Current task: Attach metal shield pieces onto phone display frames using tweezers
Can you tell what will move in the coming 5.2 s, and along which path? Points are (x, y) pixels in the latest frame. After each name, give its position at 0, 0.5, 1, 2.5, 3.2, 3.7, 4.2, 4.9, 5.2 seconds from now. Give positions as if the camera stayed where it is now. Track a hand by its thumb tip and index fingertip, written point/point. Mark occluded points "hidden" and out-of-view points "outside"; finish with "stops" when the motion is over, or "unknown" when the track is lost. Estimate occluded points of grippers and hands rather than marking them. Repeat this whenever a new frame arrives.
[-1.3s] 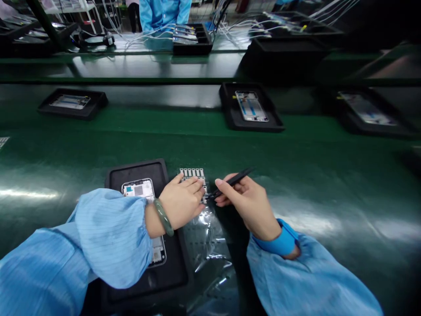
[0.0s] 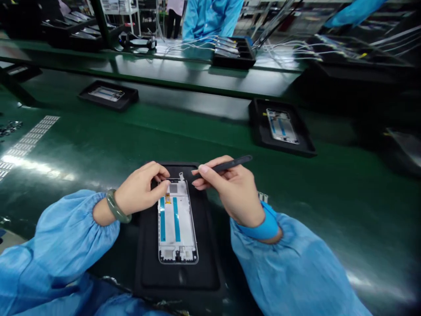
black tweezers: (222, 167) (197, 179) (196, 179) (196, 180) (198, 171) (196, 173) (192, 174) stops
small metal shield piece: (182, 176) (169, 184) stops
left hand: (168, 184)/(170, 181) (165, 205)/(166, 193) (165, 205)/(166, 193) (169, 205)/(172, 188) (169, 203)/(174, 187) (171, 201)/(172, 184) stops
right hand: (198, 167)/(202, 168) (179, 176)/(185, 179) (179, 177)/(184, 180) (178, 178)/(183, 182) (181, 171)/(185, 168) (178, 174)/(182, 172) (175, 176)/(178, 173) stops

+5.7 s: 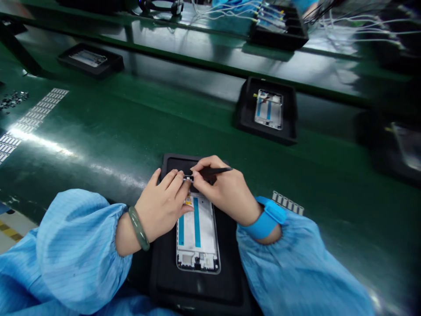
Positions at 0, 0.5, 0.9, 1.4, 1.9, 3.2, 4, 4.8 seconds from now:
black tweezers: (210, 173) (216, 173) (211, 170) (218, 167) (204, 178) (291, 164) (364, 227) (333, 242)
black tray with phone display frame: (198, 228) (198, 228) (198, 228) (198, 228) (198, 228) (194, 227) (139, 107) (127, 73)
left hand: (191, 204)/(190, 180) (191, 204)/(190, 181) (190, 202)/(190, 181) (190, 202)/(190, 181) (190, 201)/(189, 181) (194, 206)/(193, 191) (155, 118)/(151, 123) (247, 209)/(256, 188)
right hand: (196, 173)/(196, 171) (197, 172)/(199, 171) (194, 169)/(195, 169) (199, 167)/(204, 168) (192, 175)/(190, 176) (241, 158)/(250, 158) (324, 210)/(333, 211) (304, 227)/(308, 232)

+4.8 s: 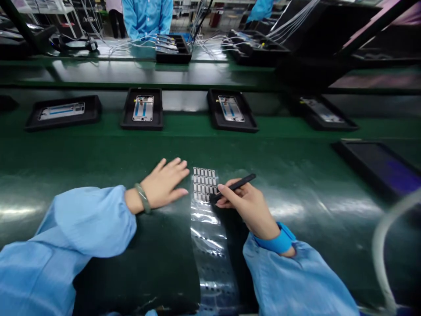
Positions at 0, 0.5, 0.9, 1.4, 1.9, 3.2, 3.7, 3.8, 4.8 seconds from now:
black tweezers: (234, 186) (235, 187) (233, 186) (232, 182) (231, 173) (170, 184) stops
black tray with phone display frame: (143, 109) (143, 109) (143, 109) (133, 108) (136, 144) (159, 229) stops
small metal shield piece: (207, 197) (207, 197) (209, 198) (213, 189) (206, 181) (146, 191) stops
left hand: (184, 188)/(187, 170) (207, 204)/(209, 190) (207, 205)/(210, 189) (135, 130)/(135, 125) (137, 173)/(137, 171) (141, 207)/(142, 199) (143, 207)/(148, 195) stops
right hand: (217, 184)/(225, 186) (218, 183)/(225, 186) (217, 184)/(223, 185) (225, 177)/(228, 179) (225, 171)/(226, 172) (154, 185)/(163, 186) stops

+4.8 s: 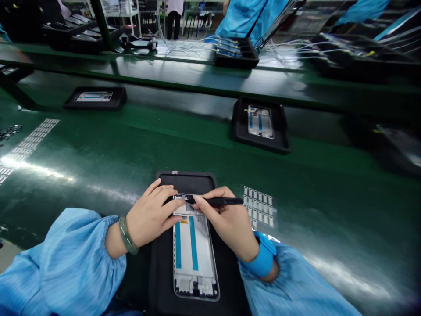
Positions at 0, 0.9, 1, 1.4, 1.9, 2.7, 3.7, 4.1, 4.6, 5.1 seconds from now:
black tweezers: (214, 201) (212, 194) (212, 194) (211, 196) (210, 197) (209, 196) (213, 191) (208, 190) (208, 190) (206, 193)
right hand: (197, 197)/(203, 199) (194, 192)/(201, 191) (194, 193)/(201, 192) (194, 194)/(199, 193) (193, 195)/(198, 193) (194, 195)/(197, 193) (195, 189)/(201, 188) (191, 189)/(196, 188) (192, 189)/(196, 188) (194, 191)/(195, 190)

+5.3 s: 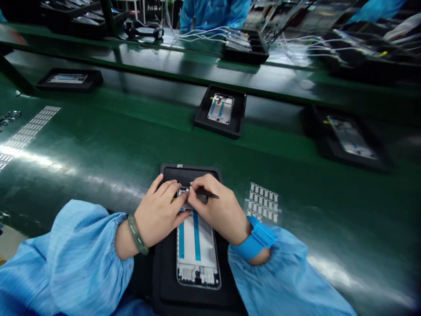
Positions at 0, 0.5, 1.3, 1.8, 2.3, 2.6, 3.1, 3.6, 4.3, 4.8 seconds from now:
black tweezers: (205, 193) (212, 186) (320, 192) (298, 198) (317, 218) (313, 216) (294, 217) (297, 216) (310, 220) (314, 223)
black tray with phone display frame: (198, 239) (198, 239) (179, 239) (157, 187) (133, 93) (156, 89) stops
small metal shield piece: hidden hidden hidden hidden hidden hidden (249, 217) (249, 217) (261, 218) (252, 215)
left hand: (189, 211)/(189, 193) (189, 211)/(189, 193) (182, 209)/(181, 194) (191, 200)/(184, 190) (123, 113)/(125, 111) (135, 121)/(133, 106) (250, 236)/(256, 211) (250, 233)/(254, 208) (257, 218)/(251, 214) (252, 211)/(249, 212)
right hand: (194, 188)/(193, 189) (195, 183)/(198, 183) (279, 177)/(298, 179) (269, 188)/(279, 187) (283, 203)/(296, 203) (288, 204)/(295, 205) (271, 207)/(279, 208) (274, 207)/(283, 208) (286, 208)/(291, 209) (292, 210)/(294, 207)

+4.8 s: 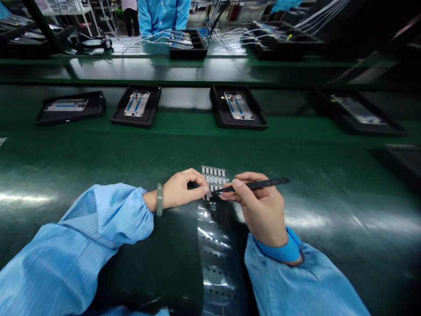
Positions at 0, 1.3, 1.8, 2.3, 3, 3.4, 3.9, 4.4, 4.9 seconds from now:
black tweezers: (250, 186) (247, 190) (249, 192) (299, 225) (259, 200) (263, 200) (251, 200) (265, 188) (248, 180)
black tray with phone display frame: (136, 105) (136, 105) (136, 105) (136, 105) (136, 105) (136, 105) (136, 105) (105, 103) (110, 121)
small metal shield piece: (209, 193) (208, 196) (207, 197) (207, 188) (210, 189) (210, 188) (207, 192) (217, 186) (210, 176)
left hand: (208, 190)/(206, 192) (208, 194)/(206, 193) (207, 195)/(204, 193) (206, 187)/(205, 187) (208, 189)/(207, 187) (207, 187)/(208, 186) (205, 192)/(206, 191) (112, 124)/(117, 123) (115, 144)/(118, 144)
right hand: (233, 180)/(238, 176) (225, 187)/(231, 177) (226, 187)/(233, 181) (250, 201)/(264, 200) (231, 194)/(240, 190) (232, 193)/(240, 186) (223, 193)/(227, 189) (242, 180)/(246, 178) (238, 176)/(237, 174)

